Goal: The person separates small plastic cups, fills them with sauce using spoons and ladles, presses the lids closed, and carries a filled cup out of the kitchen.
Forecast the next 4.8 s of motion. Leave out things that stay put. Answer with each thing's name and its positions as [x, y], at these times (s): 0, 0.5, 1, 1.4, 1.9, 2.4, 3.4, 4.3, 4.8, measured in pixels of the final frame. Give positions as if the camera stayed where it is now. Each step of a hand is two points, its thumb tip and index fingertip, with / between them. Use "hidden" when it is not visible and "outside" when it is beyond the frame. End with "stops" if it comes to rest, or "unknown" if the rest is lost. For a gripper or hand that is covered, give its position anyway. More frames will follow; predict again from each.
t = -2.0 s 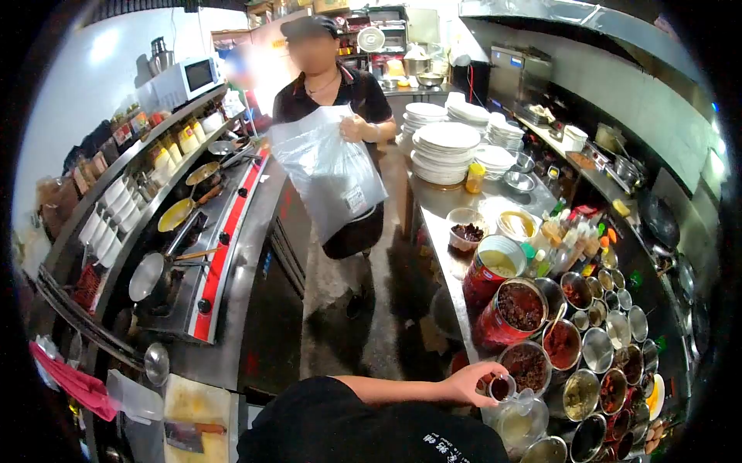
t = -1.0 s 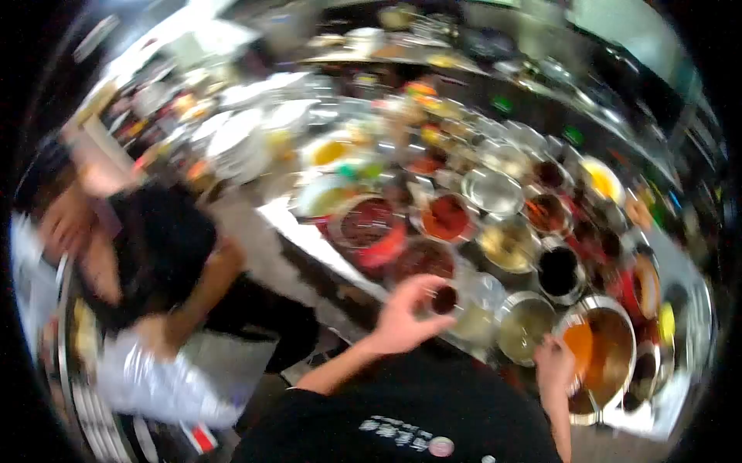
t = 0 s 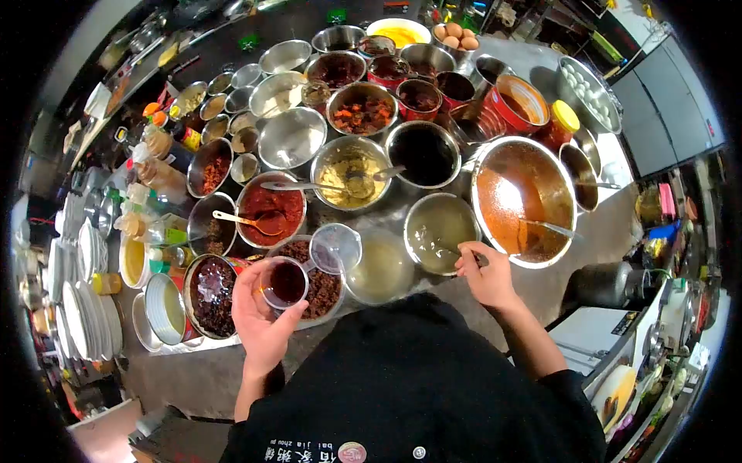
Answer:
small clear plastic cup with hinged lid: [285, 284] [283, 285] [269, 292] [263, 299] [271, 296] [278, 295] [372, 306] [348, 313] [377, 305]
steel ladle: [452, 253] [472, 256] [472, 259] [467, 260] [486, 259] [467, 263] [499, 253] [496, 267] [501, 256]
left hand: [305, 304]/[266, 261] [301, 304]/[265, 263] [287, 310]/[252, 270] [278, 319]/[246, 276] [284, 319]/[255, 275] [295, 316]/[265, 273] [392, 320]/[361, 285] [359, 334]/[340, 291] [380, 323]/[370, 285]
right hand: [468, 250]/[464, 247] [482, 265]/[479, 255] [476, 267]/[477, 262] [492, 256]/[478, 257] [511, 283]/[501, 270] [475, 275]/[473, 262] [518, 276]/[515, 262] [525, 286]/[515, 277] [543, 275]/[530, 268]

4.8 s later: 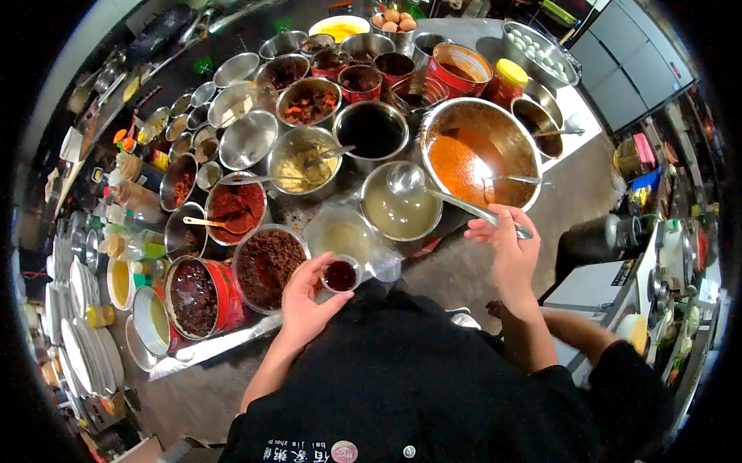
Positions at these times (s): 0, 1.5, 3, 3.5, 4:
small clear plastic cup with hinged lid: [340, 275] [399, 189] [374, 252] [389, 207] [397, 254]
steel ladle: [454, 201] [473, 167] [453, 195] [465, 141] [419, 124]
left hand: [347, 294]/[329, 256] [420, 203]/[376, 185] [388, 267]/[360, 240] [407, 221]/[370, 198] [417, 264]/[373, 248]
right hand: [504, 211]/[489, 209] [539, 190]/[532, 176] [525, 199]/[504, 194] [533, 143]/[514, 141] [440, 122]/[433, 121]

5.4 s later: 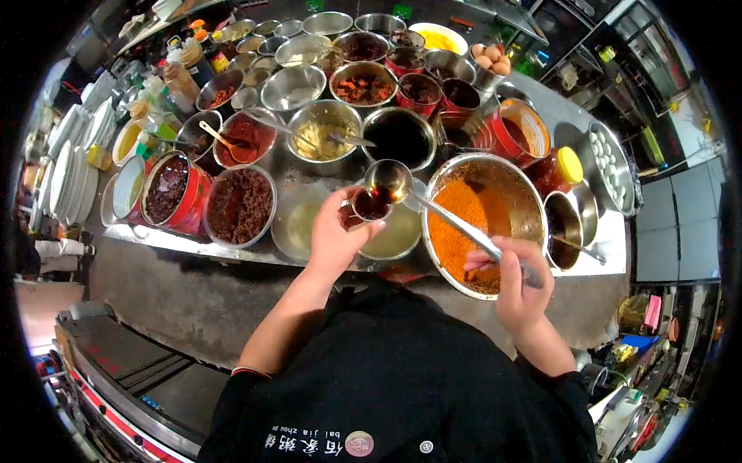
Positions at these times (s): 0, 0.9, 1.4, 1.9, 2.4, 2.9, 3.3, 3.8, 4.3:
small clear plastic cup with hinged lid: [369, 206] [364, 211] [362, 224] [379, 212] [391, 204] [393, 202] [407, 221] [414, 246] [420, 297]
steel ladle: [448, 216] [486, 141] [483, 141] [512, 137] [473, 206] [498, 181] [490, 148] [485, 145] [503, 132]
left hand: [382, 225]/[363, 189] [381, 230]/[361, 192] [379, 241]/[357, 203] [392, 231]/[375, 194] [400, 228]/[383, 186] [405, 226]/[387, 185] [424, 244]/[405, 198] [436, 267]/[412, 223] [428, 325]/[415, 279]
right hand: [509, 251]/[496, 240] [505, 146]/[505, 145] [497, 129]/[495, 135] [551, 141]/[542, 144] [539, 238]/[531, 232] [568, 207]/[554, 202] [517, 159]/[514, 152] [513, 154]/[516, 147] [490, 316]/[468, 281]

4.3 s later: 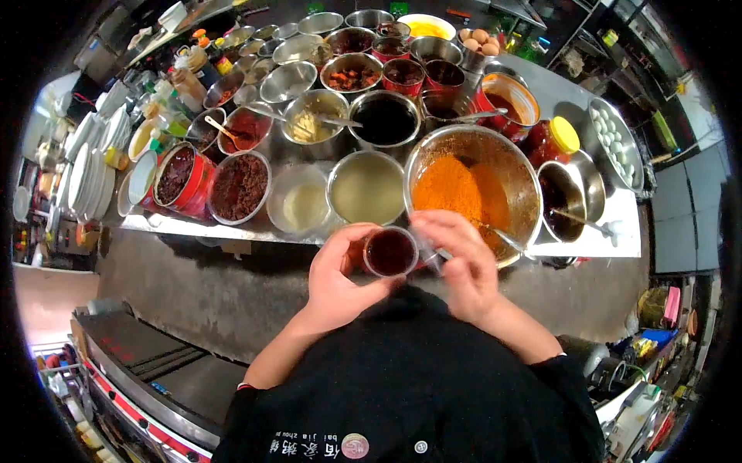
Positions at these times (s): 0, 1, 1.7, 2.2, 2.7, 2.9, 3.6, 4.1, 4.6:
small clear plastic cup with hinged lid: [390, 252] [473, 308] [593, 302] [602, 299] [608, 263] [603, 252] [576, 239] stops
left hand: [395, 279]/[378, 229] [472, 316]/[480, 294] [605, 301]/[602, 292] [613, 298]/[610, 294] [620, 266]/[616, 259] [610, 255]/[607, 253] [583, 248]/[571, 243] [587, 260]/[583, 256] [599, 260]/[596, 254]
right hand: [446, 257]/[423, 223] [484, 326]/[494, 301] [616, 294]/[607, 291] [623, 287]/[613, 293] [623, 255]/[616, 253] [620, 257]/[619, 239] [622, 238]/[627, 227] [626, 233]/[627, 228] [633, 223]/[635, 219]

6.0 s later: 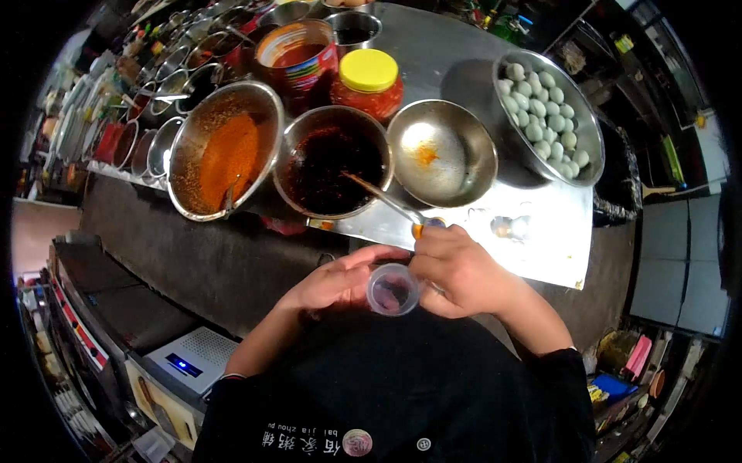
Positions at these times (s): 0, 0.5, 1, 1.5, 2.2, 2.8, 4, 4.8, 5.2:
small clear plastic cup with hinged lid: [393, 289] [281, 267] [237, 251] [242, 232] [247, 247] [246, 243] [304, 172] [307, 173] [290, 178]
long steel chili-oil ladle: [384, 197] [371, 189] [310, 168] [314, 194] [340, 173] [350, 188] [317, 202] [336, 194] [380, 139]
left hand: [375, 266]/[402, 259] [219, 245]/[266, 238] [177, 244]/[212, 217] [194, 235]/[230, 207] [216, 258]/[234, 216] [222, 260]/[229, 214] [288, 192]/[270, 161] [294, 196]/[273, 156] [281, 196]/[257, 156]
right hand: [426, 287]/[424, 271] [401, 202]/[420, 191] [323, 185]/[324, 169] [339, 225]/[328, 205] [371, 199]/[361, 181] [395, 188]/[381, 189] [400, 312]/[379, 288] [425, 289]/[407, 256] [483, 172]/[455, 159]

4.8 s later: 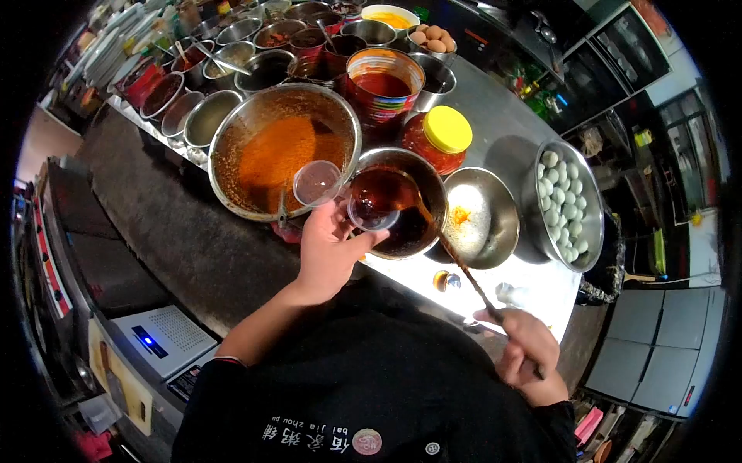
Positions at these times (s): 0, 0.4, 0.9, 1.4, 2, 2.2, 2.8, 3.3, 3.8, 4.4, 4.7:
small clear plastic cup with hinged lid: [373, 207] [359, 206] [309, 224] [316, 231] [354, 235] [365, 231] [379, 217] [330, 209] [135, 155] [122, 151] [121, 128]
long steel chili-oil ladle: [457, 259] [470, 213] [405, 240] [420, 234] [469, 217] [472, 224] [476, 224] [443, 227] [463, 240] stops
left hand: [386, 237]/[371, 190] [373, 232]/[356, 185] [327, 246]/[307, 203] [332, 254]/[312, 210] [362, 261]/[348, 214] [371, 257]/[355, 210] [389, 242]/[371, 196] [338, 242]/[322, 185] [122, 176]/[156, 134] [115, 161]/[126, 139] [114, 141]/[124, 118]
right hand: [498, 342]/[492, 317] [536, 261]/[517, 245] [435, 261]/[430, 250] [475, 238]/[462, 239] [535, 244]/[521, 238] [551, 259]/[533, 252] [559, 271]/[544, 258] [479, 233]/[473, 228] [334, 194]/[357, 163] [213, 110]/[214, 103] [208, 68]/[218, 61]

